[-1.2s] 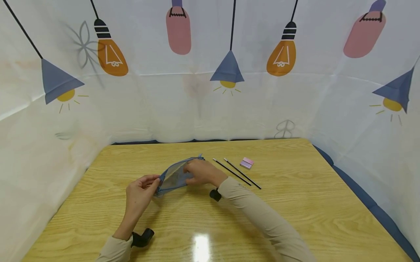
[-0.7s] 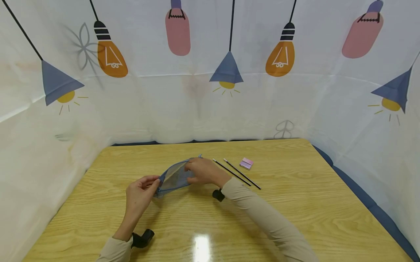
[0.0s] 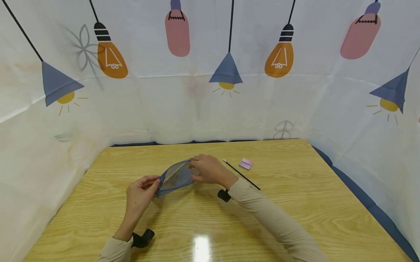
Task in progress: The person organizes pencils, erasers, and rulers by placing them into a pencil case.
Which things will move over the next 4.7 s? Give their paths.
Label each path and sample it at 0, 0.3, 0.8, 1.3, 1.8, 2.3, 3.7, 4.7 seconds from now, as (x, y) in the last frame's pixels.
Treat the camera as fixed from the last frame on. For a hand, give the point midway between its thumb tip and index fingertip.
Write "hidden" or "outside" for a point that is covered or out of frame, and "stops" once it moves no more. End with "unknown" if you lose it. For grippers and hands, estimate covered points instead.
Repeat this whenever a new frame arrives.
right hand: (190, 175) (192, 174) (202, 169) (214, 168) (221, 168) (226, 171) (230, 175) (229, 177)

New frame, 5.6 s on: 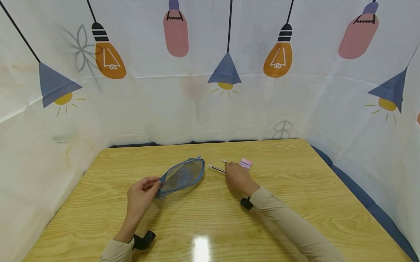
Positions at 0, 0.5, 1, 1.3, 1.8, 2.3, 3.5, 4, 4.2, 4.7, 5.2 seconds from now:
black pencil with white tip: (223, 172) (224, 171) (224, 167) (222, 166) (219, 166) (214, 166) (202, 167) (198, 171) (195, 173) (190, 176) (187, 179)
right hand: (229, 174) (229, 172) (230, 171) (228, 170) (223, 170) (218, 169) (203, 171) (199, 174) (197, 175) (193, 178) (190, 180)

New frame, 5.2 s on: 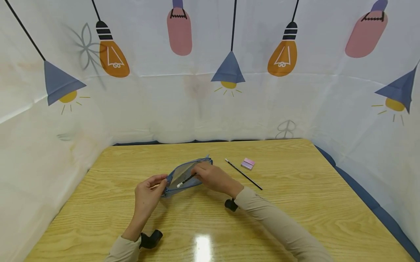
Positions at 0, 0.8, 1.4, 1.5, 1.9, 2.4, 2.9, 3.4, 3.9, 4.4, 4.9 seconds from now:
right hand: (193, 179) (190, 178) (188, 177) (188, 178) (188, 179) (189, 179) (188, 178) (189, 175) (192, 174) (195, 173) (199, 171)

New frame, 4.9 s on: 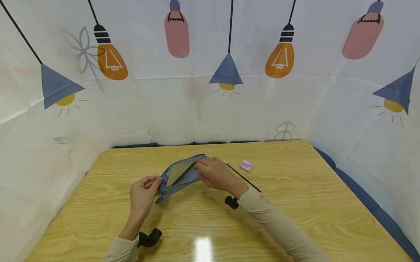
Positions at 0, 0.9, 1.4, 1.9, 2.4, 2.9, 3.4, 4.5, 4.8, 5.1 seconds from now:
black pencil with white tip: (242, 176) (242, 176) (242, 176) (242, 176) (242, 176) (242, 176) (235, 171) (234, 176) stops
right hand: (197, 173) (213, 164) (224, 161) (232, 163) (236, 169) (238, 172) (241, 175) (242, 181) stops

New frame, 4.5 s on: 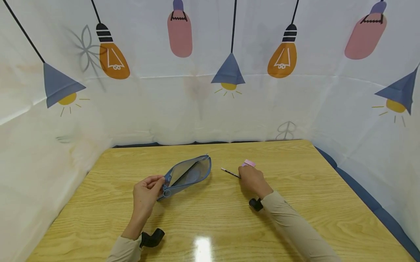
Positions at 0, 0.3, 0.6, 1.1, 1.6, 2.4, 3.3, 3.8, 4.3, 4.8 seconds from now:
black pencil with white tip: (237, 176) (238, 176) (238, 175) (238, 174) (237, 173) (237, 169) (236, 166) (234, 165) (230, 163) (226, 163)
right hand: (244, 181) (244, 180) (245, 179) (245, 176) (245, 177) (245, 173) (241, 169) (239, 169) (233, 166) (227, 165)

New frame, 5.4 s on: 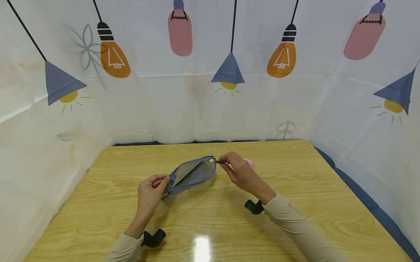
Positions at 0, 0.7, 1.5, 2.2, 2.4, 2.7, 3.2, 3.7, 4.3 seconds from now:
black pencil with white tip: (190, 172) (190, 174) (190, 174) (189, 173) (190, 173) (190, 174) (186, 177) stops
black pencil with white tip: (222, 162) (213, 167) (205, 171) (196, 178) (194, 178) (192, 179) (187, 180) stops
right hand: (220, 166) (211, 170) (206, 174) (199, 177) (198, 177) (196, 178) (192, 179) stops

